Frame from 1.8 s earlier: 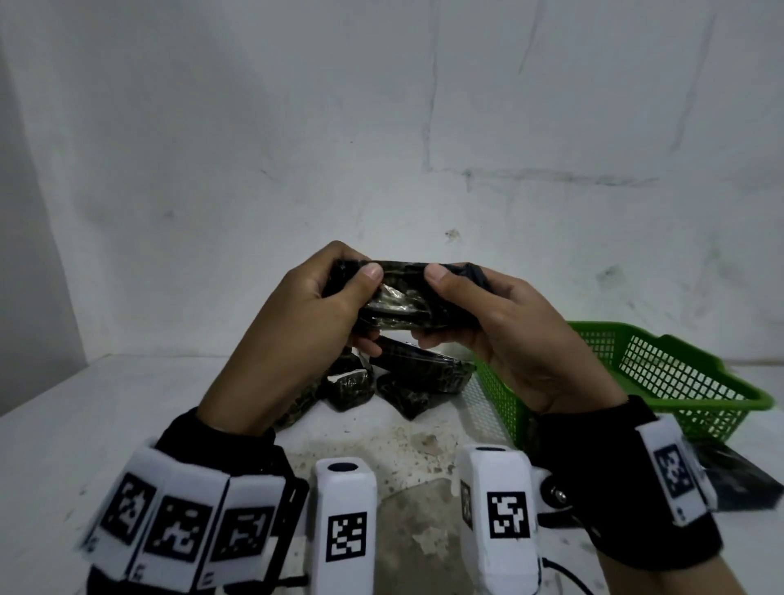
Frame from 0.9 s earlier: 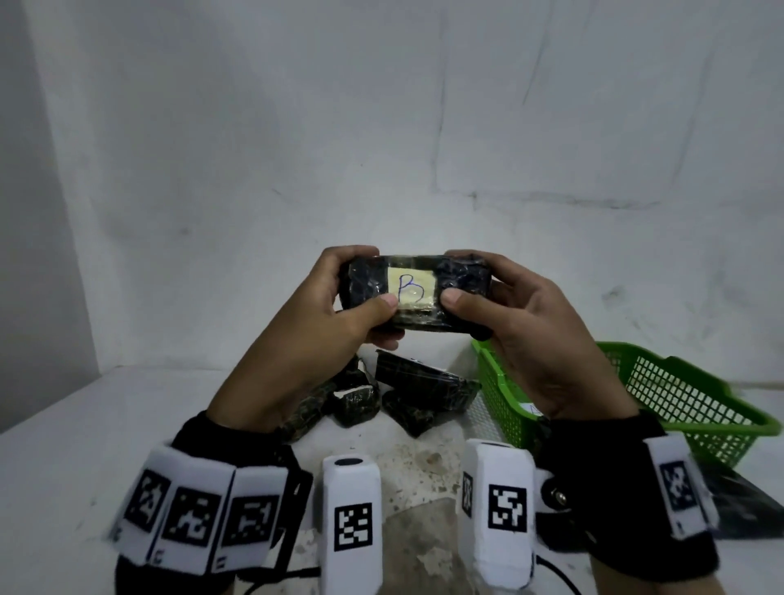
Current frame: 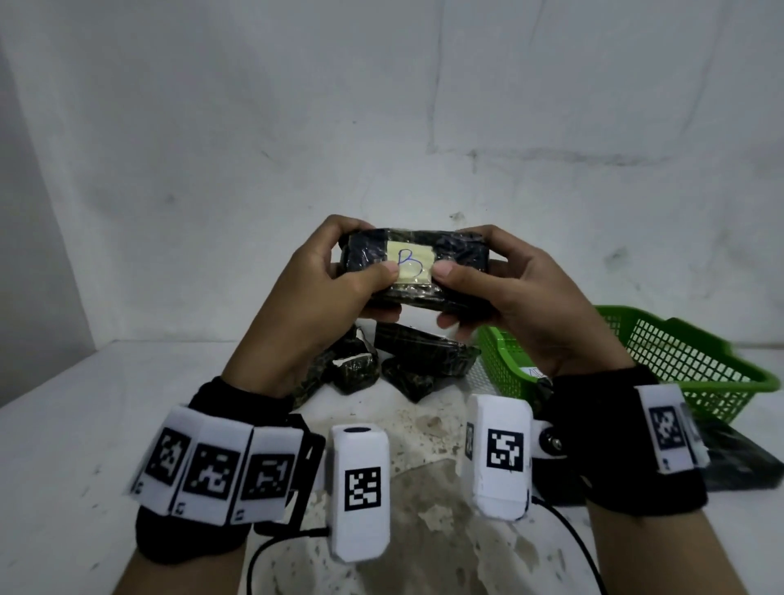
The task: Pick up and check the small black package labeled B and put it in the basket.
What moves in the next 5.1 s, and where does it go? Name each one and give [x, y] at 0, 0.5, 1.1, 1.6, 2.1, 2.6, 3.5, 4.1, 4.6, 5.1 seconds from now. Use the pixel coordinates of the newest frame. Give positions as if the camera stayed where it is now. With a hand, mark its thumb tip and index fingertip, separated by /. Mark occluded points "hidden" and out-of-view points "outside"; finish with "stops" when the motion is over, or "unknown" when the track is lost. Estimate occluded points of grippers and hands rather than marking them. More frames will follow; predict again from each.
left hand: [399, 265]/[388, 238] [399, 251]/[398, 247] [392, 227]/[392, 247] [385, 235]/[398, 207] [403, 255]/[398, 244] [415, 261]/[400, 252] [384, 231]/[379, 202] [405, 235]/[400, 239] [409, 236]/[402, 231] [389, 240]/[384, 230]
right hand: [431, 269]/[435, 252] [419, 265]/[439, 254] [450, 227]/[429, 248] [452, 262]/[438, 239] [433, 255]/[429, 222] [430, 264]/[445, 239] [437, 238]/[429, 217] [429, 253]/[433, 232] [428, 261]/[431, 229] [431, 247]/[415, 221]

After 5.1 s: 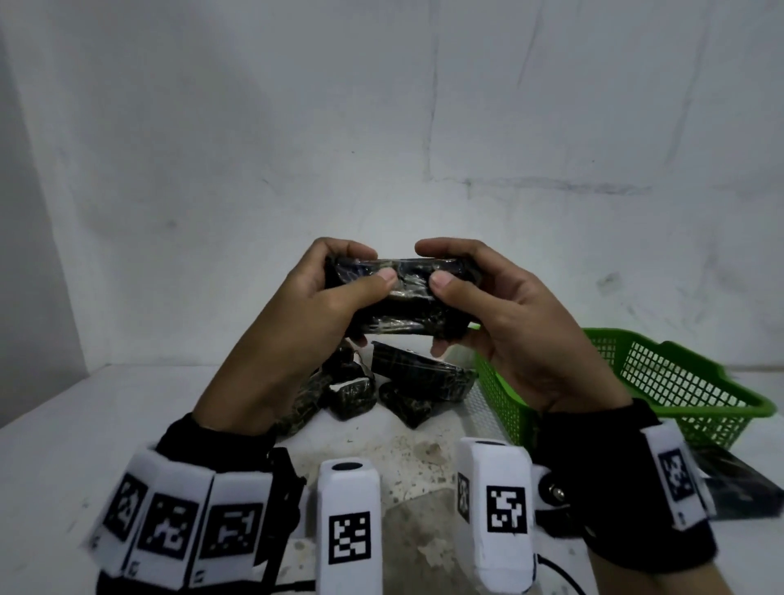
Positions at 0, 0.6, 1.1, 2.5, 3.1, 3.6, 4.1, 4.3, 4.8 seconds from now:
small black package with yellow B label: [403, 296] [408, 299] [416, 282] [411, 284] [419, 283] [408, 283] [410, 279] [409, 291] [408, 318]
left hand: [389, 271]/[384, 261] [394, 260]/[385, 279] [414, 301]/[393, 262] [420, 263]/[402, 271] [424, 277]/[411, 271] [394, 278]/[394, 295] [409, 280]/[409, 264] [397, 278]/[406, 277] [402, 271]/[409, 269]
right hand: [430, 278]/[414, 252] [434, 270]/[424, 272] [442, 260]/[434, 268] [421, 281]/[402, 275] [431, 286]/[410, 270] [426, 285]/[420, 243] [418, 290]/[437, 217] [416, 288]/[434, 223] [412, 289]/[411, 261]

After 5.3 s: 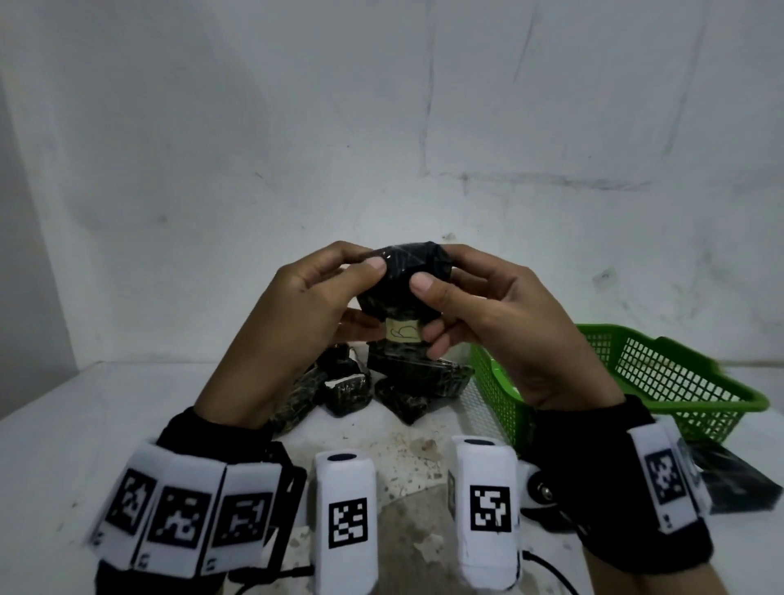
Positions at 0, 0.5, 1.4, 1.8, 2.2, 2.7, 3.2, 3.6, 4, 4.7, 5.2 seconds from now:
small black package with yellow B label: [403, 294] [400, 293] [393, 301] [396, 314] [399, 315] [396, 296] [454, 322] [557, 307] [528, 335] [514, 364] [502, 377]
left hand: [383, 262]/[401, 275] [390, 268]/[401, 277] [397, 277]/[366, 241] [391, 277]/[387, 252] [390, 279]/[397, 257] [381, 280]/[381, 282] [460, 318]/[455, 305] [496, 332]/[475, 320] [499, 348]/[485, 329] stops
right hand: [415, 281]/[403, 264] [404, 282]/[395, 274] [396, 292]/[424, 226] [401, 278]/[412, 233] [408, 271]/[405, 262] [399, 286]/[390, 276] [466, 299]/[464, 317] [570, 298]/[560, 278] [540, 320]/[536, 318] [520, 357]/[543, 356] [499, 373]/[516, 381]

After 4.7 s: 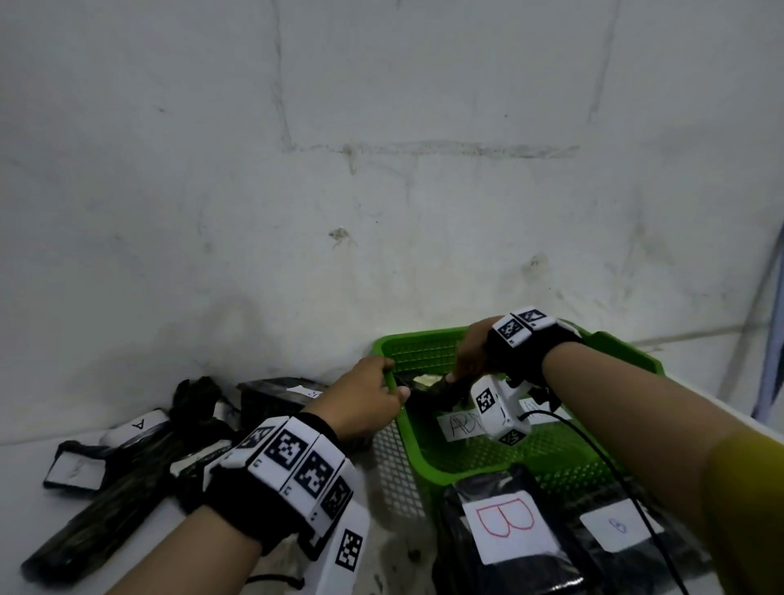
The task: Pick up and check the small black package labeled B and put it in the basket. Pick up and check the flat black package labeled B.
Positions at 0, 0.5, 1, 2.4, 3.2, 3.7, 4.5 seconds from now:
small black package with yellow B label: [434, 394] [421, 409] [423, 416] stops
flat black package with white B label: [284, 401] [284, 401] [284, 401] [291, 473] hidden hidden hidden
left hand: [410, 383]/[393, 354] [411, 383]/[394, 356] [363, 366]/[360, 358] [292, 425]/[289, 423] unknown
right hand: [443, 377]/[470, 374] [420, 400]/[441, 406] [445, 346]/[442, 352] [344, 570]/[327, 594] unknown

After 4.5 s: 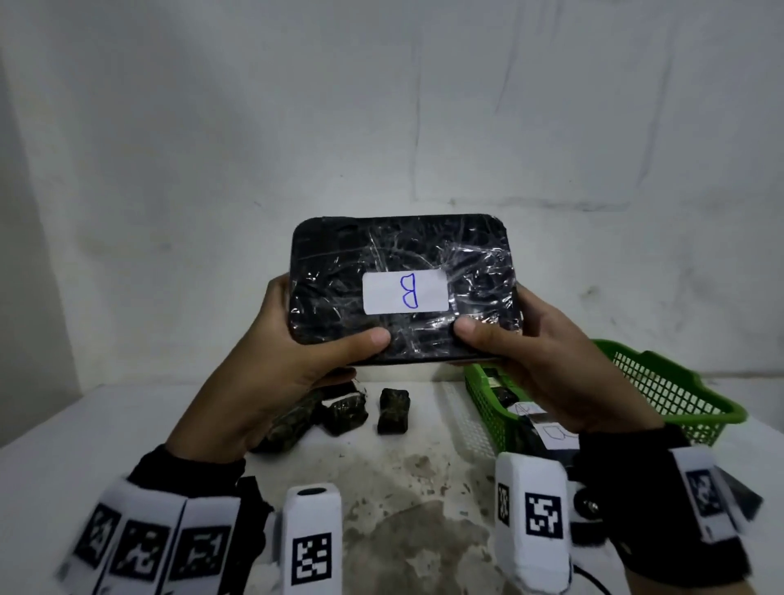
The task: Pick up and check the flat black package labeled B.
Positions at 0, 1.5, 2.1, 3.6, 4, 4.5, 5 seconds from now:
flat black package with white B label: [403, 290] [388, 309] [398, 307] [399, 347] [400, 353] stops
left hand: [389, 344]/[339, 272] [368, 308]/[325, 278] [343, 294]/[337, 272] [367, 293]/[338, 280] [384, 304]/[339, 288] [388, 299]/[337, 286] [394, 299]/[343, 288]
right hand: [459, 330]/[451, 286] [435, 344]/[436, 294] [468, 287]/[446, 285] [422, 308]/[450, 289] [441, 286]/[449, 291] [447, 279]/[445, 297] [413, 316]/[446, 291]

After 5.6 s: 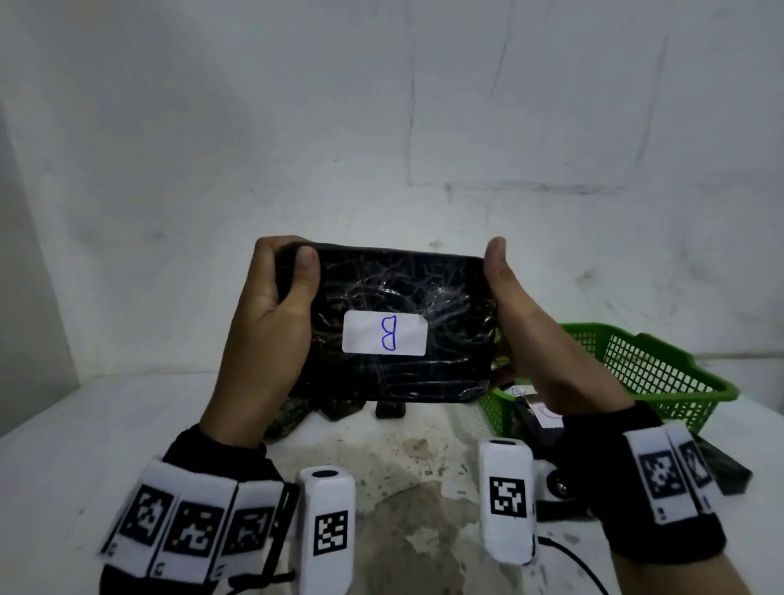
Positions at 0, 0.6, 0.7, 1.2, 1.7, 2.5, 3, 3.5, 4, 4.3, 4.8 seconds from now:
flat black package with white B label: [387, 324] [396, 298] [396, 296] [406, 289] [405, 305] [405, 304] [406, 307] [406, 301] [402, 280] [406, 282] [406, 274]
left hand: [310, 241]/[319, 250] [331, 271]/[348, 283] [338, 274]/[351, 273] [367, 271]/[355, 237] [401, 300]/[348, 259] [384, 293]/[346, 253] [370, 269]/[348, 260] [390, 281]/[338, 243] [388, 284]/[309, 219] [394, 308]/[325, 218] [362, 288]/[318, 201]
right hand: [488, 244]/[421, 283] [459, 271]/[437, 238] [467, 272]/[438, 243] [451, 288]/[449, 245] [436, 317]/[442, 257] [421, 298]/[441, 263] [466, 274]/[443, 261] [454, 273]/[449, 268] [424, 293]/[479, 205] [418, 312]/[483, 202] [451, 294]/[494, 188]

